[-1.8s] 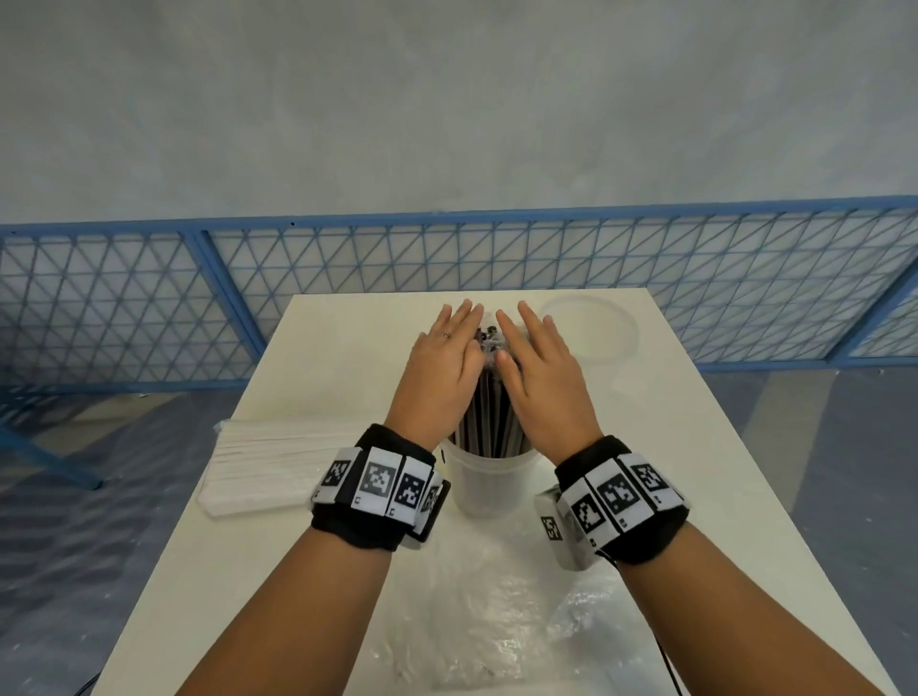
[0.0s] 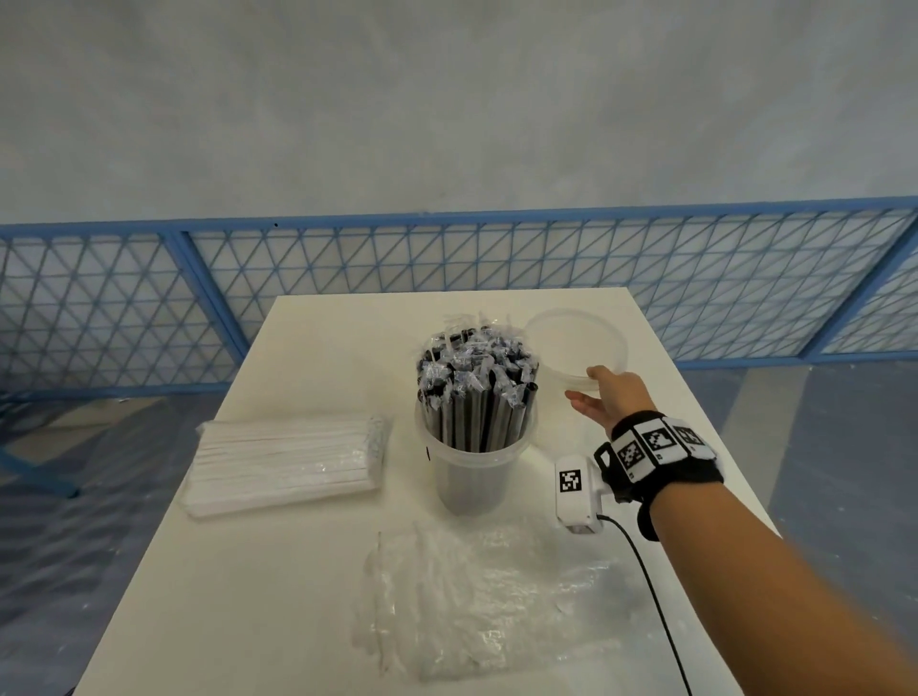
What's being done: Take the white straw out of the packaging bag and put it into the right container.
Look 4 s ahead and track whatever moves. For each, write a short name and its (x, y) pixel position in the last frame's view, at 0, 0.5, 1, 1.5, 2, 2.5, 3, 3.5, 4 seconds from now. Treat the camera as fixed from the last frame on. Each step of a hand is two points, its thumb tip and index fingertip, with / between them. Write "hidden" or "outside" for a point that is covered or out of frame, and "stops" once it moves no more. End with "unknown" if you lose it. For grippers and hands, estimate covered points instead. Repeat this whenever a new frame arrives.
plastic bag of white straws: (287, 462) (287, 462) (287, 462) (260, 463) (257, 459) (213, 414) (265, 438) (286, 548) (422, 546)

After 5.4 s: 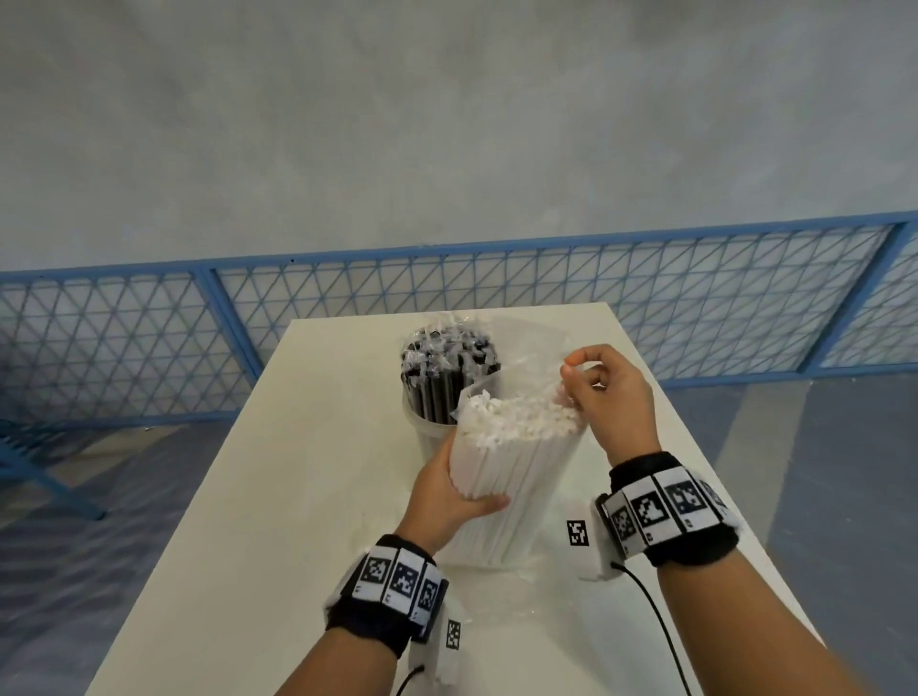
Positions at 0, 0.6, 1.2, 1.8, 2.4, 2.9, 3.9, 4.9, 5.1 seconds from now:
plastic bag of white straws: (509, 471) (452, 480) (447, 478) (450, 477) (450, 471) (437, 467) (443, 471) stops
bunch of white straws: hidden hidden hidden hidden (418, 386) (427, 384) (456, 338) (466, 323) (493, 297)
left hand: (514, 501)/(478, 428) (474, 497)/(437, 440) (464, 482)/(445, 408) (464, 476)/(450, 426) (461, 468)/(440, 416) (475, 460)/(445, 410) (480, 461)/(444, 396) (474, 448)/(440, 386) (473, 451)/(442, 400)
right hand: (567, 366)/(567, 364) (458, 439)/(442, 410) (443, 443)/(424, 397) (433, 427)/(415, 408) (416, 395)/(419, 342) (424, 357)/(427, 357) (441, 321)/(451, 306) (421, 357)/(443, 343) (452, 322)/(464, 314)

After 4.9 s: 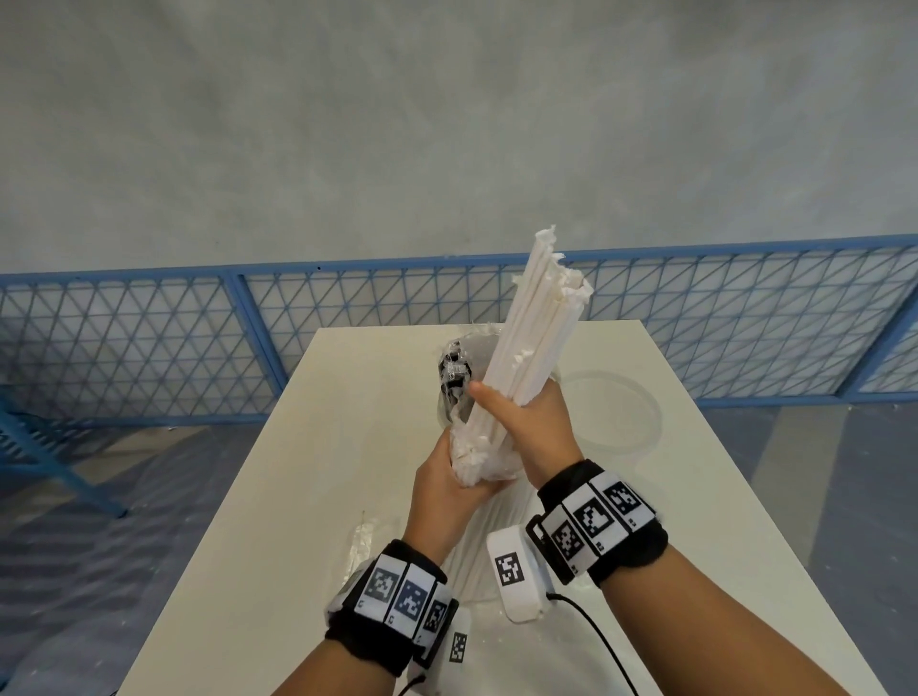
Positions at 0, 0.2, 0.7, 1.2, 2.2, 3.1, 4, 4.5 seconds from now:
plastic bag of white straws: (491, 505) (487, 507) (484, 508) (497, 506) (521, 492) (527, 503) stops
bunch of white straws: (522, 352) (553, 325) (585, 308) (638, 325) (646, 337) (654, 408) stops
left hand: (516, 479)/(481, 412) (514, 482)/(483, 426) (512, 476)/(489, 429) (514, 470)/(493, 436) (521, 469)/(502, 429) (540, 484)/(507, 425) (548, 475)/(504, 414) (563, 497)/(520, 435)
right hand: (466, 382)/(486, 367) (499, 346)/(510, 337) (510, 349)/(520, 344) (584, 320)/(582, 320) (597, 363)/(620, 348) (555, 433)/(569, 404) (554, 461)/(568, 453) (572, 461)/(569, 435)

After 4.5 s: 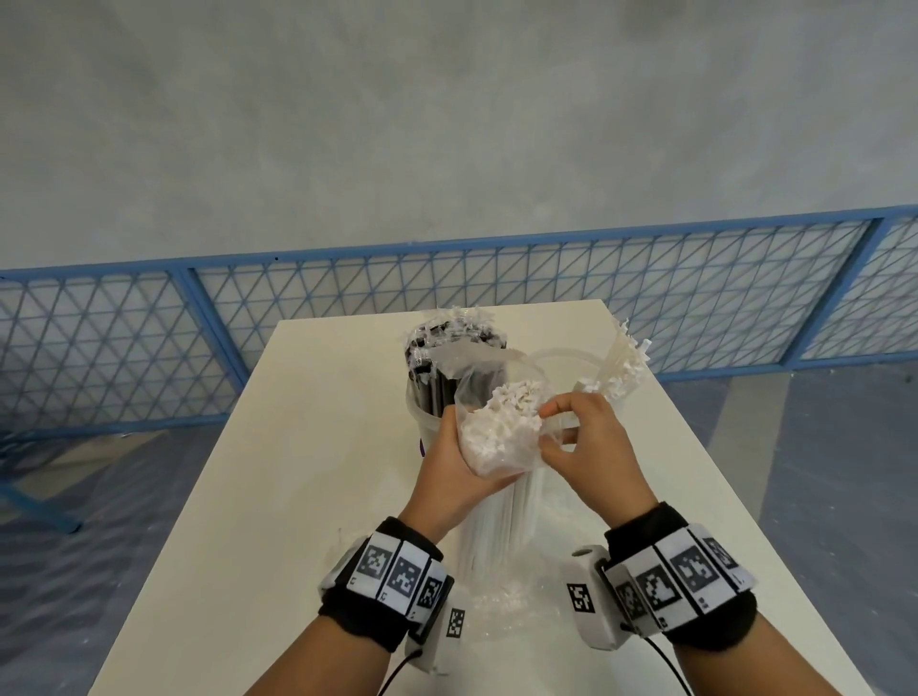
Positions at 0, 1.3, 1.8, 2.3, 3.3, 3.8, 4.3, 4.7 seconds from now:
plastic bag of white straws: (502, 476) (497, 483) (495, 489) (488, 480) (472, 479) (469, 486) (472, 480) (477, 479)
bunch of white straws: hidden hidden (533, 431) (537, 420) (529, 390) (576, 349) (593, 344) (642, 326)
left hand: (532, 469)/(488, 413) (517, 480)/(478, 406) (518, 472)/(480, 404) (514, 465)/(478, 399) (499, 469)/(472, 408) (504, 470)/(472, 405) (504, 462)/(470, 399) (493, 453)/(464, 399)
right hand: (539, 435)/(536, 410) (496, 454)/(507, 390) (503, 443)/(510, 404) (501, 410)/(520, 389) (493, 396)/(509, 375) (548, 321)/(562, 313) (536, 352)/(551, 341) (605, 310)/(619, 309)

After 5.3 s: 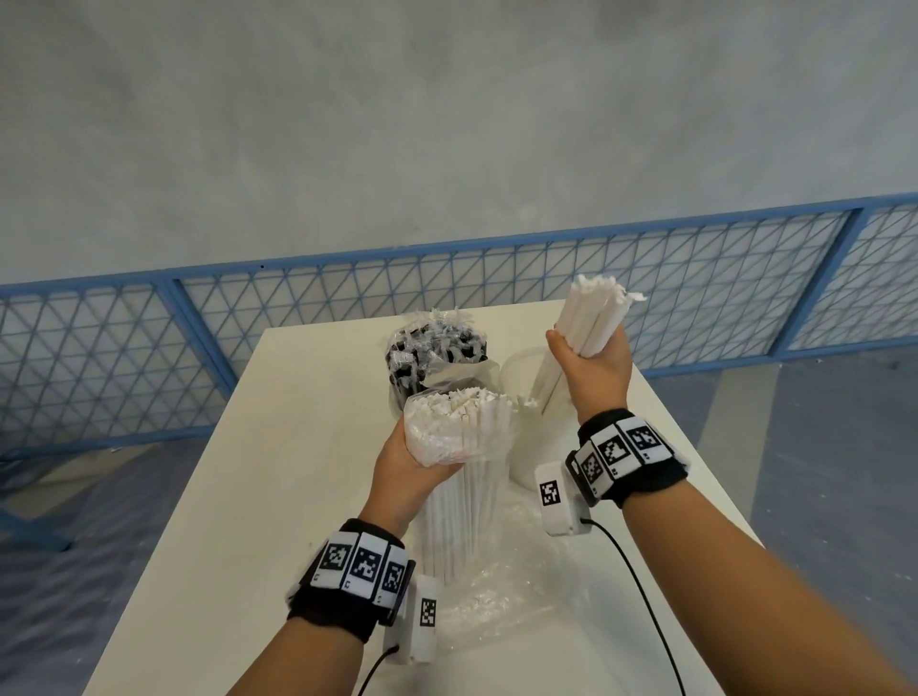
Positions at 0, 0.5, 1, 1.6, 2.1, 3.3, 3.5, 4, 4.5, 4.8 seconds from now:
bunch of white straws: (578, 342) (577, 372) (571, 342) (524, 369) hidden hidden hidden hidden hidden hidden
right hand: (550, 329)/(581, 311) (528, 378)/(585, 332) (545, 362)/(547, 344) (544, 345)/(532, 342) (520, 418)/(565, 324) (524, 336)/(518, 311) (535, 320)/(526, 311) (461, 433)/(466, 392) (457, 447)/(463, 407) (466, 426)/(472, 409)

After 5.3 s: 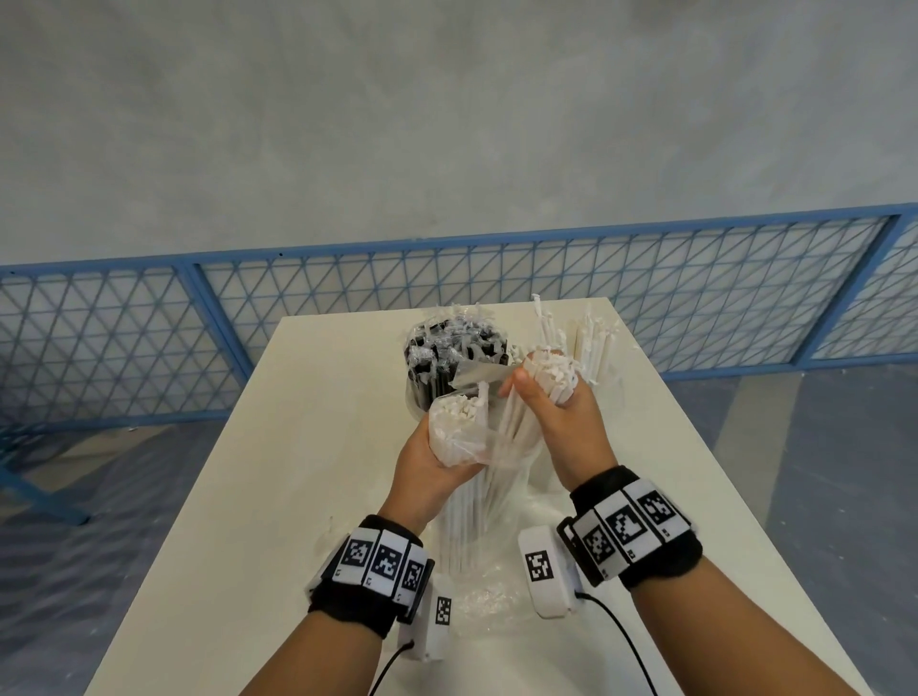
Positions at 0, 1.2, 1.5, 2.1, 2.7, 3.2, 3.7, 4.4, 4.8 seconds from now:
bunch of white straws: (531, 409) (594, 371) (608, 363) (536, 357) (583, 326) (625, 312) (705, 274) (599, 320) (593, 345)
left hand: (492, 457)/(465, 408) (501, 458)/(468, 402) (496, 457)/(467, 408) (501, 455)/(471, 403) (487, 456)/(461, 407) (484, 449)/(455, 402) (476, 448)/(446, 406) (485, 453)/(456, 409) (484, 453)/(455, 410)
right hand: (517, 370)/(507, 387) (602, 309)/(623, 304) (626, 297)/(651, 291) (487, 382)/(503, 360) (537, 330)/(546, 320) (597, 288)/(616, 281) (668, 259)/(694, 247) (557, 340)/(572, 329) (564, 337)/(591, 316)

